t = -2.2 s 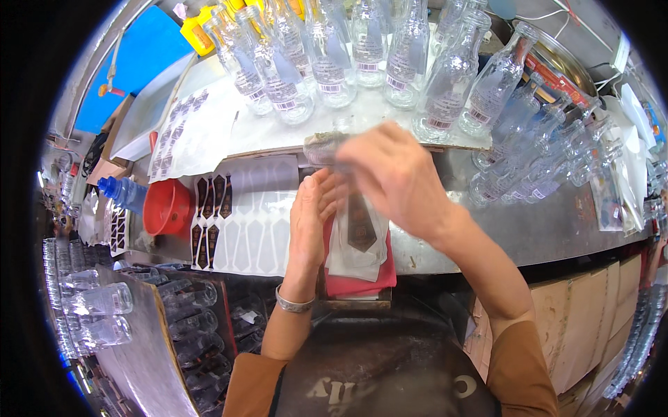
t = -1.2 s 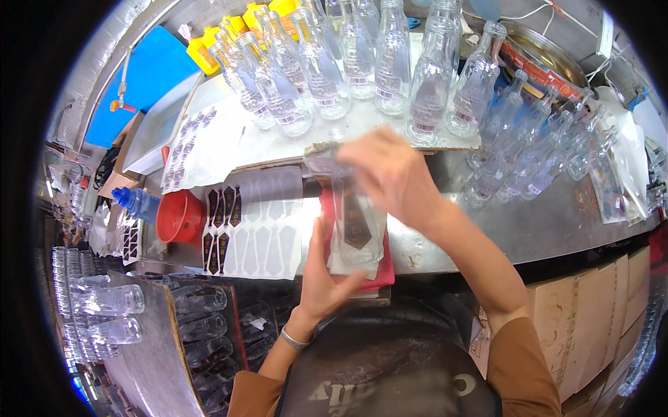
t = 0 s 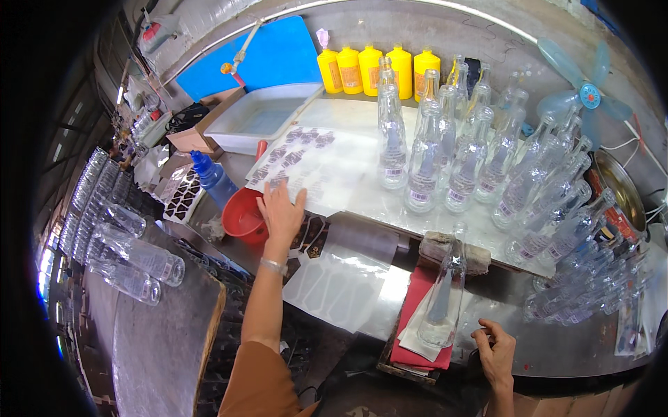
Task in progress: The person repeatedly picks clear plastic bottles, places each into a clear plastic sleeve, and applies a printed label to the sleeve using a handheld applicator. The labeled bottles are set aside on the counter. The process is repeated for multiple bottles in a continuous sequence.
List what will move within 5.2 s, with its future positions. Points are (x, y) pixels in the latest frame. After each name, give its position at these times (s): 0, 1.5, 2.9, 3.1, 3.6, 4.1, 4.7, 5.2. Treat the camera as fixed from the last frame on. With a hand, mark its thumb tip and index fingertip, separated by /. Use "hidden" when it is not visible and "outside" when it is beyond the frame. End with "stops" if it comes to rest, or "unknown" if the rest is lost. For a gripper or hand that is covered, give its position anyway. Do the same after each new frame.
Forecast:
black squeegee card: (475, 365) hidden hidden hidden (452, 345) (483, 274) (414, 352) (461, 275)
clear barcode label: (280, 185) (304, 200) (434, 297) (434, 297) (431, 297) (439, 299) (444, 297) (436, 299)
left hand: (304, 193)/(281, 181) (297, 200)/(301, 200) (431, 308)/(442, 281) (433, 309)/(444, 281) (431, 308)/(442, 281) (436, 310)/(445, 280) (435, 343)/(412, 287) (427, 342)/(408, 284)
right hand: (477, 334)/(481, 323) (437, 345)/(458, 314) (449, 308)/(449, 294) (447, 309)/(450, 293) (450, 305)/(449, 293) (485, 273)/(492, 257) (421, 350)/(422, 343) (467, 286)/(470, 278)

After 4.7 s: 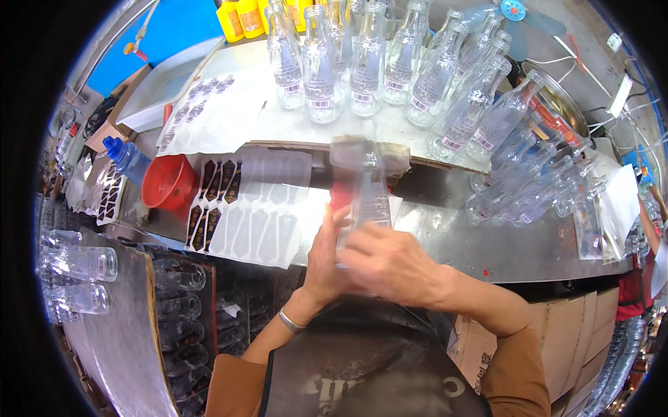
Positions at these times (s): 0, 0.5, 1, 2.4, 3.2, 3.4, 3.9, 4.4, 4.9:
clear bottle: (369, 198) (365, 210) (353, 207) (564, 221) (555, 195) (555, 195) (555, 195) hidden hidden
clear bottle: hidden hidden hidden hidden hidden hidden (587, 205) (522, 275) (364, 206)
clear bottle: hidden hidden hidden (604, 198) (574, 197) (573, 201) (574, 222) (533, 308) (471, 228)
black squeegee card: (350, 273) (378, 175) (374, 248) (570, 234) (575, 203) (586, 203) (591, 233) (561, 308) (500, 241)
clear barcode label: (373, 211) (365, 216) (351, 218) (556, 231) (546, 203) (546, 203) (546, 203) hidden hidden
left hand: (374, 261)/(329, 202) (365, 262)/(325, 202) (346, 263)/(339, 213) (441, 250)/(457, 207) (456, 239)/(451, 200) (436, 240)/(439, 205) (430, 254)/(443, 218) (458, 309)/(476, 235) (364, 200)/(351, 173)
right hand: (357, 269)/(354, 260) (388, 187)/(388, 177) (390, 259)/(386, 241) (580, 200)/(588, 200) (587, 179)/(593, 183) (599, 181)/(605, 183) (599, 203)/(604, 206) (539, 279)/(548, 234) (481, 197)/(493, 189)

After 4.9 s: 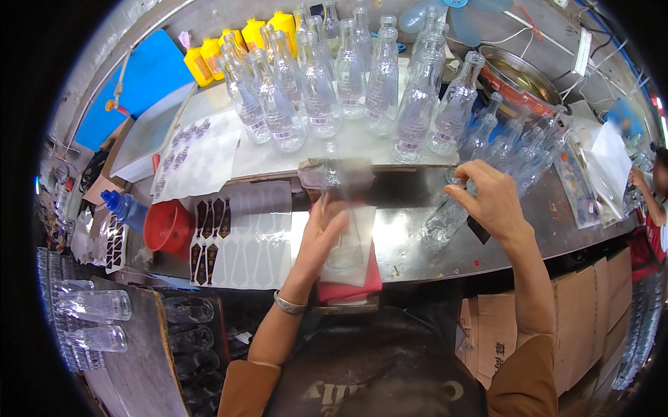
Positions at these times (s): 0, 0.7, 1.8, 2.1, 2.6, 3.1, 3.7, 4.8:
black squeegee card: (479, 228) (380, 294) (415, 295) (421, 294) hidden hidden hidden hidden
black tie-shaped label: hidden hidden (244, 263) (242, 270) (313, 242) (345, 226) (342, 229) (346, 232)
left hand: (342, 213)/(330, 191) (342, 240)/(324, 206) (249, 288)/(245, 276) (247, 290)/(242, 287) (304, 220)/(304, 222) (337, 231)/(337, 201) (345, 232)/(344, 191) (337, 248)/(321, 211)
right hand: (450, 189)/(462, 179) (361, 261)/(366, 225) (403, 253)/(398, 240) (411, 254)/(408, 243) (398, 251)/(395, 239) (359, 226)/(360, 212) (352, 239)/(358, 223) (362, 239)/(362, 228)

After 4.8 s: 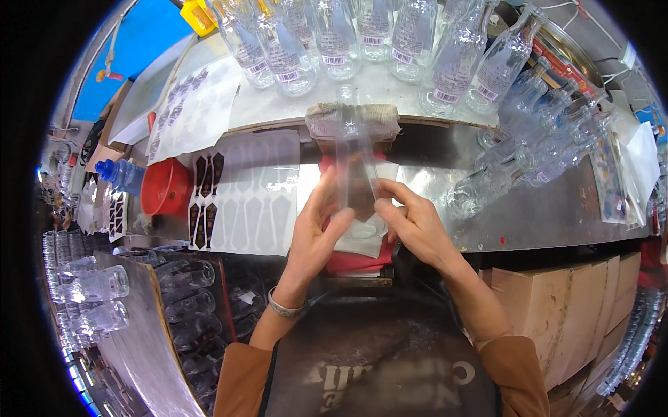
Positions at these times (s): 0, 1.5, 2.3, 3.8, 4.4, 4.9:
black squeegee card: hidden hidden (399, 177) (390, 189) (388, 183) (360, 147)
left hand: (349, 213)/(331, 168) (346, 206)/(331, 166) (354, 182)/(348, 143) (340, 133)/(355, 153) (336, 137)/(354, 148) (364, 197)/(340, 158)
right hand: (378, 205)/(378, 189) (378, 203)/(372, 191) (408, 170)/(407, 147) (357, 129)/(367, 159) (371, 127)/(370, 150) (371, 136)/(358, 117)

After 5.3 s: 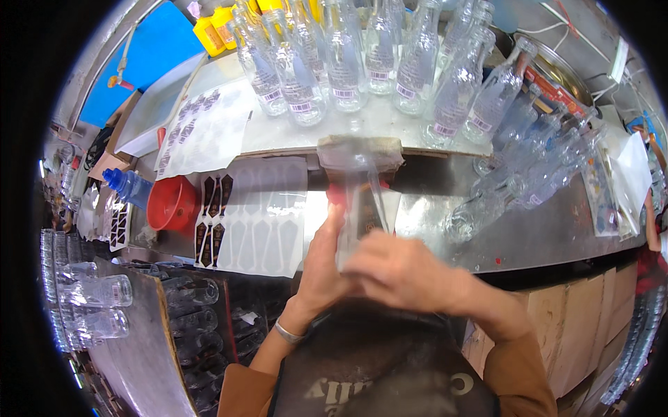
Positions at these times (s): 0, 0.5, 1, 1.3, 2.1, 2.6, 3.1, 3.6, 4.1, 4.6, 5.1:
black squeegee card: (373, 188) (380, 204) (379, 165) (383, 184) (393, 228) (398, 220) (395, 221) (403, 257) (411, 247) (370, 146) (372, 223)
left hand: (370, 266)/(335, 202) (367, 266)/(332, 203) (366, 268)/(333, 206) (371, 269)/(332, 204) (353, 205)/(342, 181) (345, 194)/(343, 176) (342, 174)/(353, 177) (351, 166)/(360, 179) (352, 164)/(359, 173) (334, 162)/(363, 169) (312, 188)/(326, 183)
right hand: (365, 266)/(357, 258) (393, 249)/(386, 239) (385, 164)/(381, 143) (360, 234)/(354, 221) (357, 184)/(382, 182) (362, 175)/(378, 184) (366, 173)/(374, 184) (377, 221)/(385, 211) (395, 212)/(396, 207) (377, 143)/(370, 123) (362, 232)/(355, 224)

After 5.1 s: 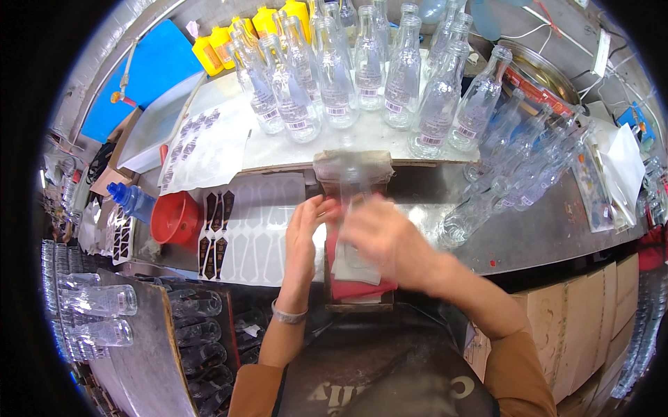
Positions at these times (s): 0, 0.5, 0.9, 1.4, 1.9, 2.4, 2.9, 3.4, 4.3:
black squeegee card: (367, 230) (371, 307) (411, 269) hidden hidden hidden hidden hidden (389, 226)
black tie-shaped label: (363, 229) (363, 227) (366, 212) (362, 220) (362, 220) (360, 218) hidden hidden hidden
clear barcode label: hidden hidden hidden hidden (204, 171) (217, 190) (362, 232) stops
left hand: (311, 200)/(324, 195) (356, 276)/(328, 223) (379, 262)/(340, 208) (214, 151)/(187, 147) (219, 170)/(201, 161) (219, 193)/(218, 187) (373, 277)/(373, 237) (353, 232)/(352, 195) (357, 236)/(355, 200)
right hand: (358, 239)/(352, 232) (381, 292)/(369, 281) (394, 235)/(383, 238) (404, 256)/(410, 236) (408, 258)/(412, 238) (385, 271)/(391, 228) (377, 267)/(383, 227) (387, 233)/(384, 214) (396, 215)/(394, 201)

